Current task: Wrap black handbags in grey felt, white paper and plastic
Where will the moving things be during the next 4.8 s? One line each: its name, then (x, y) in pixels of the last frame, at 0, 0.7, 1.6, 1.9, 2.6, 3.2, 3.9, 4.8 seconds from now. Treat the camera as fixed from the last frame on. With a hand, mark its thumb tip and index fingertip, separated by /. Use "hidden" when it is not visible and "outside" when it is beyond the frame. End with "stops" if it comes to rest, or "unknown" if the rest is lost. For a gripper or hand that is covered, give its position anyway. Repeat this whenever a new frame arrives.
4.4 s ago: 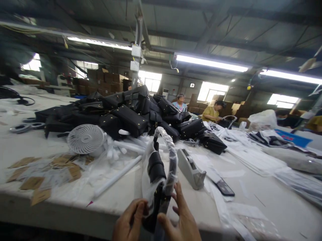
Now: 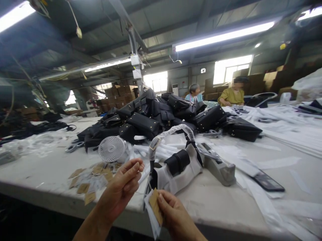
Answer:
black handbag with grey felt wrap: (176, 167) (176, 167) (161, 174) (159, 177) (160, 176) (146, 170) stops
brown and white hang tag with string: (154, 210) (165, 202) hidden hidden hidden (158, 172) (152, 177) (144, 171)
left hand: (140, 167)/(142, 163) (165, 189)/(167, 180) (153, 157)/(157, 158) (153, 159)/(158, 157) (154, 157)/(157, 156) (139, 162)/(140, 165) (142, 173)/(144, 176) (143, 170)/(143, 166)
right hand: (158, 197)/(151, 200) (162, 204)/(160, 188) (150, 160)/(152, 163) (147, 161)/(151, 164) (154, 156)/(154, 161) (153, 174)/(154, 164) (157, 179)/(147, 173) (148, 170)/(143, 168)

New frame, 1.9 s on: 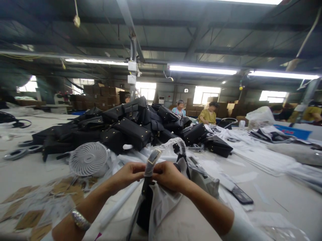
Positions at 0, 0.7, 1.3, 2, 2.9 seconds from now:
black handbag with grey felt wrap: (158, 197) (162, 196) (157, 190) stops
brown and white hang tag with string: hidden hidden (156, 191) (150, 197) (140, 190)
left hand: (151, 175)/(154, 171) (150, 172)/(152, 171) (133, 177)/(134, 181) (139, 193)/(138, 196) (140, 189)/(140, 183)
right hand: (144, 177)/(146, 180) (150, 171)/(149, 176) (154, 193)/(151, 180) (155, 200)/(145, 192) (144, 188)/(139, 185)

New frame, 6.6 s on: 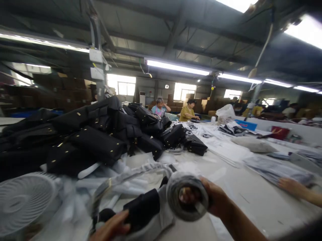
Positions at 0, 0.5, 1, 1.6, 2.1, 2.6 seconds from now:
black handbag with grey felt wrap: hidden (140, 228) outside outside outside outside
coiled strap wrapped in plastic: (187, 197) outside (139, 219) (132, 196) (137, 200) (142, 220)
right hand: (202, 180)/(192, 197) outside/(148, 238) (146, 208)/(144, 213) (138, 188)/(137, 189) (137, 195)/(131, 199) outside/(149, 238)

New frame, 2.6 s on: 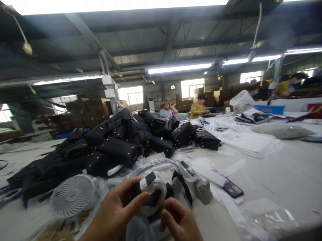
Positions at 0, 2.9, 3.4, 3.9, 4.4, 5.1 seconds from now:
black handbag with grey felt wrap: (161, 208) hidden (156, 210) (151, 215) (151, 218) (149, 217)
coiled strap wrapped in plastic: (151, 193) hidden (143, 186) (138, 187) (137, 190) (139, 192)
brown and white paper strip: hidden (230, 165) (151, 186) (145, 187) (143, 191) (142, 185)
right hand: (165, 210)/(160, 209) (232, 170)/(230, 174) (150, 188)/(155, 200) (141, 188)/(145, 198) (148, 186)/(145, 181) (146, 181)/(139, 181)

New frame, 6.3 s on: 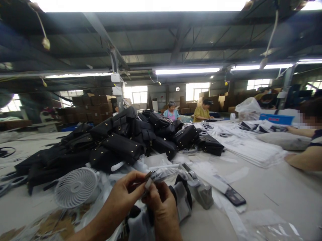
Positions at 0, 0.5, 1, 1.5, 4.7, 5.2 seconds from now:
brown and white paper strip: (148, 182) (148, 180) (148, 183) (150, 188) hidden hidden
left hand: (152, 185)/(151, 180) (151, 184)/(149, 184) (152, 186)/(150, 182) (144, 193)/(151, 187) unknown
right hand: (151, 183)/(148, 182) (152, 188)/(148, 189) (153, 185)/(148, 186) (152, 186)/(148, 184) (212, 173)/(211, 175) (213, 189)/(216, 195)

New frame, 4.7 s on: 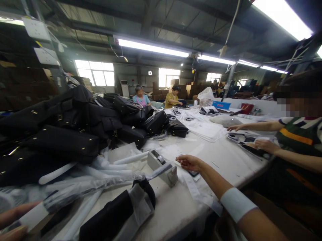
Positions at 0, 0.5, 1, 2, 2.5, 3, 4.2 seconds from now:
black handbag with grey felt wrap: hidden hidden (98, 228) outside outside outside outside
coiled strap wrapped in plastic: hidden hidden (51, 222) hidden hidden hidden (35, 238)
brown and white paper strip: hidden hidden (53, 205) (49, 225) (51, 229) (52, 233) (44, 216)
piece of clear tape: hidden (177, 173) (170, 184) outside (50, 239) (51, 238) hidden
right hand: (178, 155)/(177, 157) (178, 170)/(180, 175) (168, 182)/(169, 187) outside (48, 239)/(57, 225) outside/(51, 230) (83, 209)/(65, 183)

